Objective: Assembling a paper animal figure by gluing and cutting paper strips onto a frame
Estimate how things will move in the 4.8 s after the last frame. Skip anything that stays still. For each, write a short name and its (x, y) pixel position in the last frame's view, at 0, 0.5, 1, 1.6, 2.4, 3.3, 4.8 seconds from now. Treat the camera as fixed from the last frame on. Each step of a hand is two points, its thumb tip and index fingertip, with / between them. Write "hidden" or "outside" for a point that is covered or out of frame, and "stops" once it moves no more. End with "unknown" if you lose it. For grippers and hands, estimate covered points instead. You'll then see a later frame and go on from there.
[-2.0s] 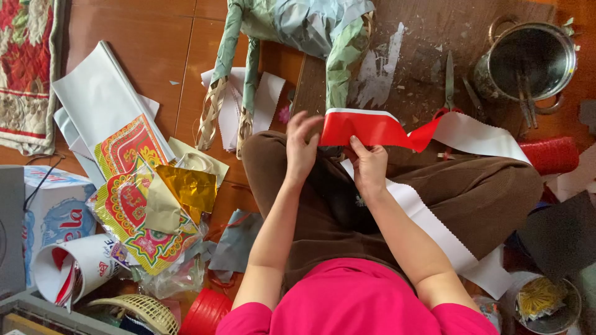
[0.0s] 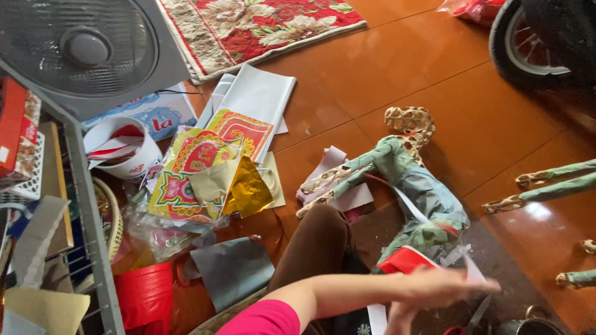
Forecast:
red paper strip with white backing: (410, 262) (431, 285) (431, 301) (386, 275) (409, 254) (446, 302) (422, 278)
left hand: (448, 276)/(460, 264) (407, 280)/(406, 268) (403, 282)/(392, 258) (397, 287)/(386, 258) (425, 289)/(454, 275) (401, 274)/(394, 249) (404, 269)/(396, 246)
right hand: (393, 287)/(404, 279) (433, 287)/(433, 284) outside (388, 246)/(387, 252) (401, 262)/(412, 255) outside (423, 277)/(419, 283)

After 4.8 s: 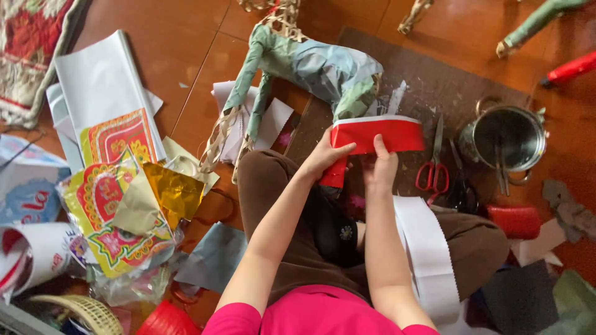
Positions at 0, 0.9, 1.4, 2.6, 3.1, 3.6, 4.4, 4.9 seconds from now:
red paper strip with white backing: (377, 135) (336, 146) (336, 134) (352, 117) (350, 118) (348, 124) (354, 123) (357, 123)
left hand: (358, 144)/(340, 123) (356, 155)/(334, 123) (354, 138)/(328, 100) (348, 152)/(329, 129) (354, 150)/(335, 128) (356, 148)/(339, 127) (364, 153)/(344, 128) (355, 175)/(354, 156)
right hand: (377, 134)/(379, 139) (327, 123)/(343, 131) (351, 113)/(340, 124) (379, 107)/(373, 111) (374, 103)/(374, 93) (358, 102)/(367, 99) (363, 99)/(372, 90) (378, 85)/(380, 81)

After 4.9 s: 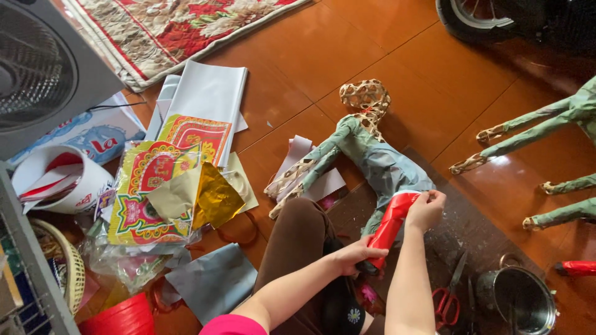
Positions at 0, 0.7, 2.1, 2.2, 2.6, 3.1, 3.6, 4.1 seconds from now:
paper-covered bamboo horse frame: (386, 167) (381, 167) (451, 191) (451, 192) (455, 194) (457, 194) (448, 189) (459, 192)
red paper strip with white backing: (395, 216) (399, 205) (483, 245) stops
left hand: (385, 251)/(385, 238) (319, 251)/(324, 247) (351, 272)/(349, 273) (353, 275)/(348, 272) (356, 276)/(350, 273) (357, 276)/(353, 272) (354, 277)/(344, 272) (354, 275)/(345, 270)
right hand: (428, 194)/(430, 192) (391, 234)/(371, 228) (396, 311)/(403, 301) (396, 312)/(403, 302) (397, 316)/(404, 306) (399, 317)/(405, 308) (407, 325)/(413, 311) outside

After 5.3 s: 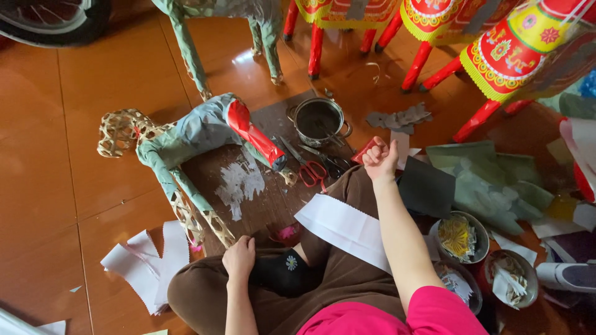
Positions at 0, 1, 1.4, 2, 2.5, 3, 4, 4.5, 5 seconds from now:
right hand: (397, 138)/(378, 137) (412, 116)/(398, 110) (451, 79)/(422, 63) (382, 131)/(369, 136) (375, 135)/(362, 137) (377, 136)/(363, 138) (395, 84)/(371, 83) (465, 93)/(433, 66) (477, 211)/(442, 177)

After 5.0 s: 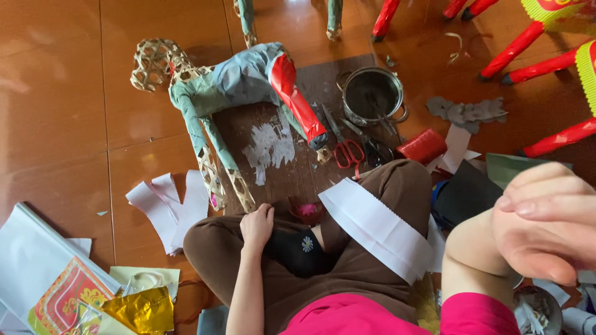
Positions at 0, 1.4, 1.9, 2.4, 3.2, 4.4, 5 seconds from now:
black paper square: (468, 193) hidden hidden hidden (475, 186) (373, 135) (235, 233)
left hand: (271, 209)/(267, 208) (272, 204)/(268, 209) (269, 203)/(265, 208) (275, 202)/(270, 206) (272, 201)/(269, 200) (322, 213)/(312, 184) (215, 237)/(225, 227)
right hand: (569, 277)/(530, 218) (442, 87)/(453, 47) (368, 132)/(366, 123) (417, 85)/(409, 98) (450, 154)/(454, 150) (356, 172)/(355, 179) (373, 310)/outside

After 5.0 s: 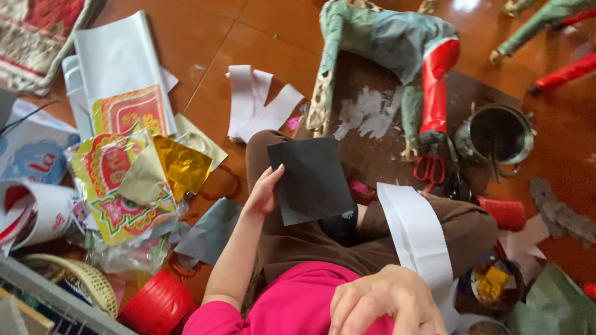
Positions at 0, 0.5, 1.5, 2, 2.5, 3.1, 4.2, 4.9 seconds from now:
black paper square: (310, 180) (281, 187) (285, 186) (284, 181) (287, 177) (302, 166) (234, 212) (234, 212)
dark grey paper sheet: (209, 231) (209, 231) (209, 231) (209, 231) (209, 231) (229, 217) (342, 149) (333, 127)
left hand: (280, 167)/(291, 165) (253, 185)/(253, 176) (256, 187)/(255, 176) (256, 186)/(255, 180) (257, 185)/(257, 183) (201, 209)/(199, 206) (316, 147)/(325, 145) (333, 140)/(327, 130)
right hand: outside (299, 183)/(307, 183) (307, 177)/(312, 178) (307, 173)/(310, 175) (308, 168)/(311, 168) (328, 161)/(330, 164) (362, 148)/(372, 122) (350, 115)/(354, 119)

